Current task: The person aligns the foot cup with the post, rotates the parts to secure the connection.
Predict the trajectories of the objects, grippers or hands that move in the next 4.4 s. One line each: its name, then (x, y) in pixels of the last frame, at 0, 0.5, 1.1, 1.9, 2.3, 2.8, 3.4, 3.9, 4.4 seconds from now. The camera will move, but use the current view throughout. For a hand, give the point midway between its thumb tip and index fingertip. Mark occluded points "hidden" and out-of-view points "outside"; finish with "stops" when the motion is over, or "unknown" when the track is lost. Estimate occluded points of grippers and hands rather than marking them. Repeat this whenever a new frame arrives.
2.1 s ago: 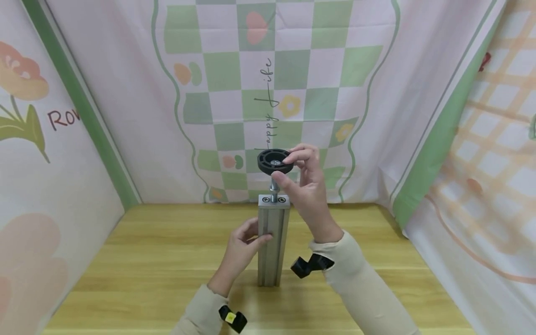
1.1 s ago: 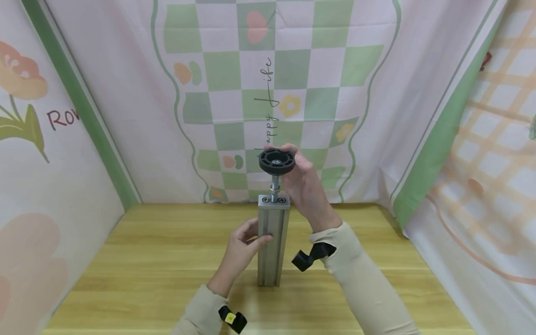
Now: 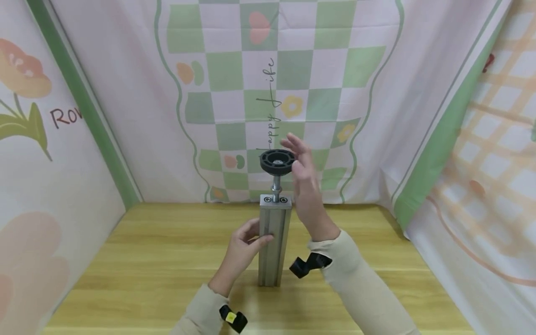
right hand: (299, 149) (299, 152) (301, 162) (299, 149) (298, 154) (301, 159) (293, 165) (302, 148) (297, 153)

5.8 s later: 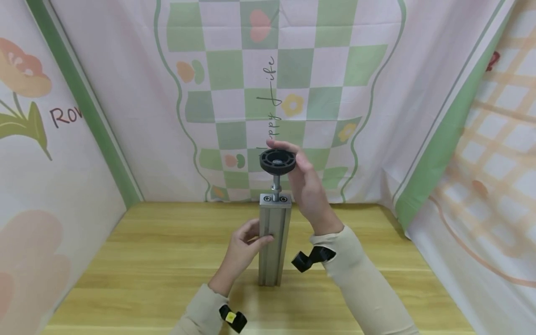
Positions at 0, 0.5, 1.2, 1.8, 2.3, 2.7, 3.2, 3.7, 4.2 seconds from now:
right hand: (296, 149) (298, 154) (298, 163) (295, 151) (298, 159) (294, 165) (299, 143) (295, 152) (299, 159)

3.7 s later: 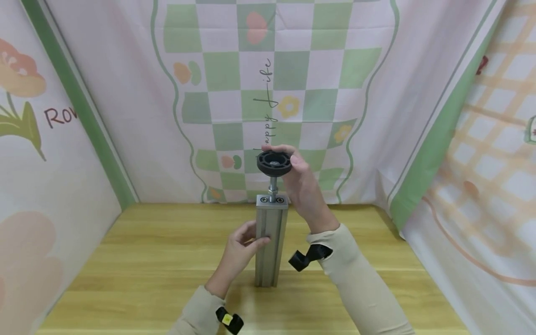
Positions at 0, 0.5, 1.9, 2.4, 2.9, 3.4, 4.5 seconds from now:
right hand: (291, 153) (295, 159) (293, 154) (295, 158) (290, 162) (293, 152) (293, 165)

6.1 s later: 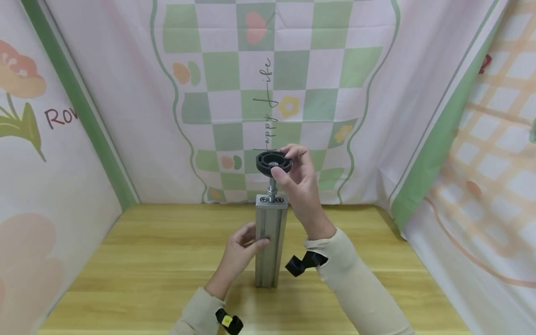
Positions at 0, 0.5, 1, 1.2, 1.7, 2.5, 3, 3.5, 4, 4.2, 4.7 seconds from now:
right hand: (291, 163) (289, 158) (292, 152) (293, 155) (294, 161) (292, 148) (292, 155) (293, 162) (295, 151) (294, 150) (295, 156)

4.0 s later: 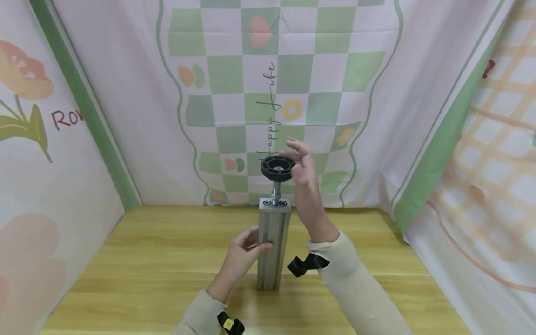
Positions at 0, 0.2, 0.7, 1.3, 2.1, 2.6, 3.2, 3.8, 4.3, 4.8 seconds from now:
right hand: (298, 154) (297, 153) (298, 159) (299, 167) (295, 155) (296, 157) (297, 168) (298, 151) (294, 160) (296, 166)

